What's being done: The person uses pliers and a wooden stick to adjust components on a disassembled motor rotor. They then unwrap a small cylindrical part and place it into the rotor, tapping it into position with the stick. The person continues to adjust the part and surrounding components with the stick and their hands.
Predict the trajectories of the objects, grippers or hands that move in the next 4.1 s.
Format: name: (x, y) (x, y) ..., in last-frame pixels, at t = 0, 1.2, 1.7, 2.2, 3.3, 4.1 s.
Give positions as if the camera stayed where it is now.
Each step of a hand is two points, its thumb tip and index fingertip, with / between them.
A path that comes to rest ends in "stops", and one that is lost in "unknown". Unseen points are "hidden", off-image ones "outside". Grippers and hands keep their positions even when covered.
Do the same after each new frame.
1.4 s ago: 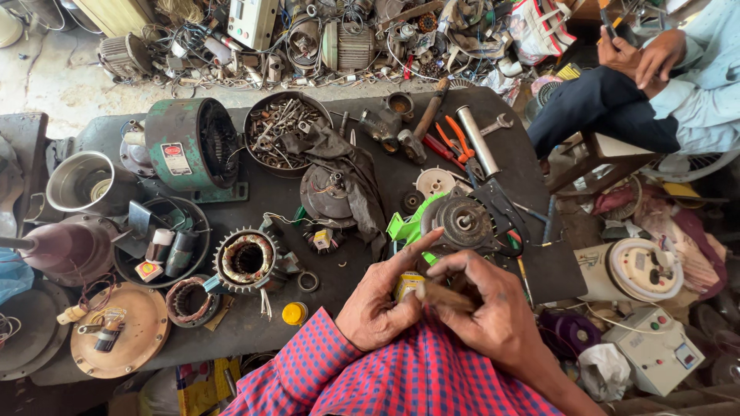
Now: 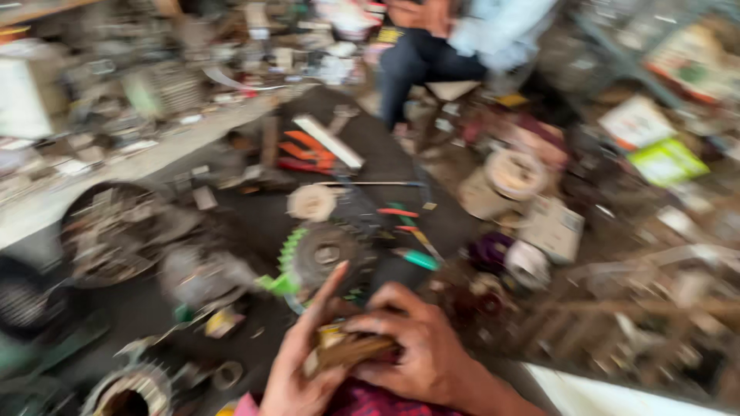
flat brown wooden piece: (353, 351) outside outside outside hidden hidden
left hand: (351, 356)/(340, 277) (464, 263)/(474, 240) (483, 247)/(489, 228) unknown
right hand: (355, 379)/(348, 327) outside outside outside (505, 270)/(507, 238) (549, 219)/(543, 204)

